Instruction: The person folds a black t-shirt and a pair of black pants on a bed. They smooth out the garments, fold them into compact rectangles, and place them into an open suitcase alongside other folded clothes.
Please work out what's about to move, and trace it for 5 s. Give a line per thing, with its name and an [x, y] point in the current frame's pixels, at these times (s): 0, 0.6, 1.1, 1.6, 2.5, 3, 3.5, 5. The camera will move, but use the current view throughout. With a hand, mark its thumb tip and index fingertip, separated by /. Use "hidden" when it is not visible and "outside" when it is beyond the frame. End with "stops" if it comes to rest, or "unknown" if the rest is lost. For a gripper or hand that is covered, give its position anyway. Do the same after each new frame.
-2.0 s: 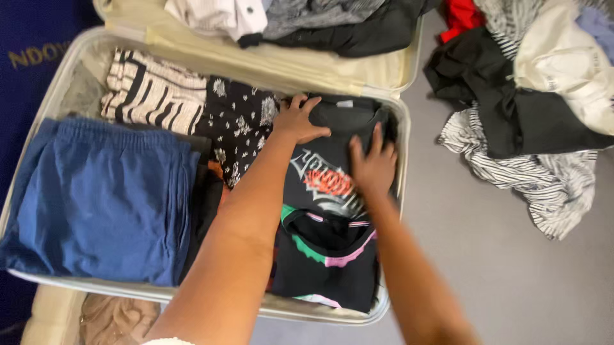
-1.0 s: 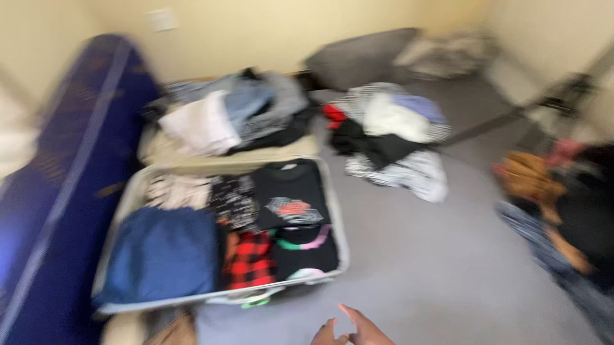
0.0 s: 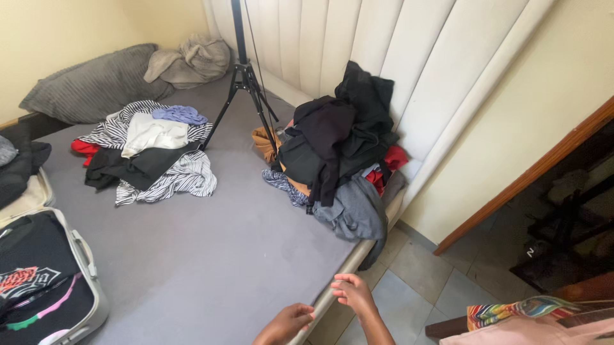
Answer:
black pants: [367, 107] [367, 107] [367, 107] [378, 100] [246, 255] [197, 288] [194, 239] [219, 239]
left hand: [312, 315]/[311, 313] [320, 251]/[322, 248] [315, 209]/[316, 210] [293, 225]/[293, 227] [237, 266]/[235, 263] [123, 264]/[144, 291] [30, 211]/[46, 205] [251, 328]/[250, 319]
right hand: [340, 282]/[337, 278] [349, 238]/[346, 234] [362, 183]/[361, 180] [381, 117]/[378, 122] [265, 207]/[257, 196] [238, 265]/[238, 266] [309, 209]/[315, 203] [288, 253]/[299, 254]

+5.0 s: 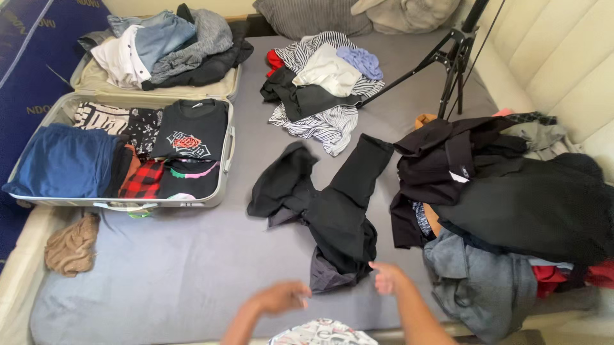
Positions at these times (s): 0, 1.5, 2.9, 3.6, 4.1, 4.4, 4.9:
black pants: [326, 211] [317, 245] [315, 239] [318, 240] [291, 227] [310, 240] [308, 242]
left hand: [305, 306]/[308, 296] [287, 227]/[289, 196] [292, 249]/[287, 216] [308, 225]/[308, 210] [243, 180]/[256, 179] [285, 198]/[311, 208] [329, 267]/[322, 237]
right hand: [373, 259]/[382, 265] [352, 231]/[348, 218] [337, 231]/[337, 204] [358, 210]/[383, 177] [360, 232]/[347, 224] [357, 227]/[354, 196] [338, 208]/[335, 204]

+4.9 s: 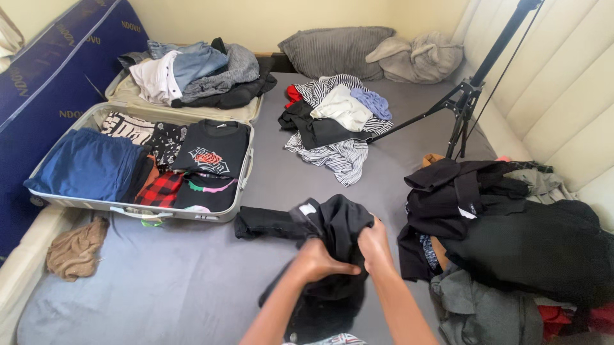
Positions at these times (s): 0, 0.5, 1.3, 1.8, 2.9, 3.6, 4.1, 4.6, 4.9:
black pants: [326, 249] [340, 257] [335, 255] [344, 260] [330, 263] [342, 266] [329, 261] [331, 262] [335, 264]
left hand: [352, 267]/[344, 241] [341, 245]/[347, 234] [316, 240]/[313, 235] [341, 269]/[334, 251] [327, 245]/[335, 242] [343, 261]/[348, 250] [320, 241]/[327, 236] [317, 243]/[314, 233] [333, 252]/[334, 242]
right hand: [356, 219]/[352, 216] [373, 227]/[373, 213] [351, 243]/[347, 238] [369, 230]/[370, 230] [353, 256]/[359, 239] [365, 242]/[372, 233] [350, 255]/[355, 238] [345, 259]/[344, 243] [355, 253]/[362, 231]

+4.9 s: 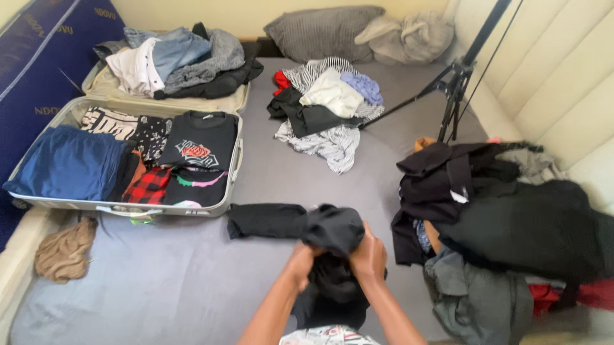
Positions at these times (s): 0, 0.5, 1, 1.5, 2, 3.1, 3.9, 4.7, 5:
black pants: [331, 257] [318, 259] [329, 252] [338, 254] [322, 254] [334, 251] [329, 233] [342, 263] [345, 265]
left hand: [329, 245]/[330, 234] [302, 233]/[303, 225] [316, 236]/[312, 234] [337, 254]/[336, 238] [308, 227]/[306, 215] [319, 247]/[337, 247] [329, 256]/[319, 254] [357, 288]/[348, 270] [362, 293]/[364, 265]
right hand: [352, 244]/[358, 223] [315, 266]/[320, 244] [343, 244]/[346, 235] [361, 225]/[367, 213] [327, 260]/[336, 239] [355, 236]/[364, 215] [342, 227]/[337, 223] [345, 236]/[342, 227] [333, 235]/[330, 222]

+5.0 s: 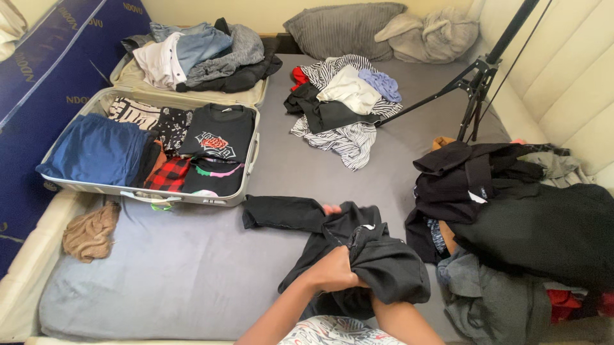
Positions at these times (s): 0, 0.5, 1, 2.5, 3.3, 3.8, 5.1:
black pants: [355, 254] [331, 264] [312, 244] [334, 250] [341, 243] [352, 247] [345, 262]
left hand: [371, 281]/[374, 254] [270, 223]/[267, 229] [293, 198]/[290, 204] [304, 204]/[318, 209] [337, 251]/[317, 237] [310, 215]/[325, 214] [334, 232]/[335, 226]
right hand: [343, 225]/[341, 212] [423, 230]/[439, 207] unknown

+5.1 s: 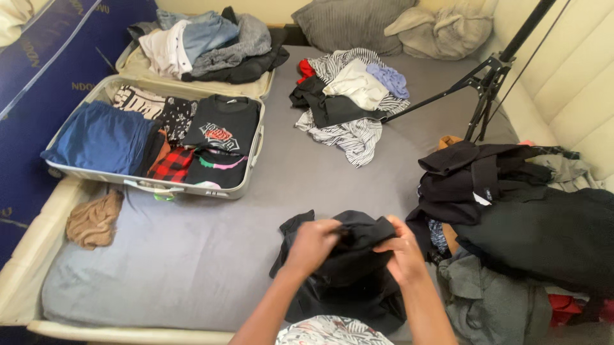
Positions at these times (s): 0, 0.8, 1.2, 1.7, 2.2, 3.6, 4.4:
black pants: [347, 264] [343, 267] [343, 270] [337, 268] [350, 272] [333, 270] [331, 271]
left hand: [338, 232]/[339, 226] [343, 220]/[331, 227] [351, 228]/[330, 243] [324, 225]/[321, 231] [295, 253]/[289, 249] [335, 205]/[344, 218] [309, 209]/[331, 222]
right hand: [380, 248]/[385, 233] [339, 250]/[333, 241] [336, 249]/[333, 241] [343, 251]/[343, 242] [422, 234]/[415, 230] [351, 243]/[352, 231] [354, 251]/[362, 258]

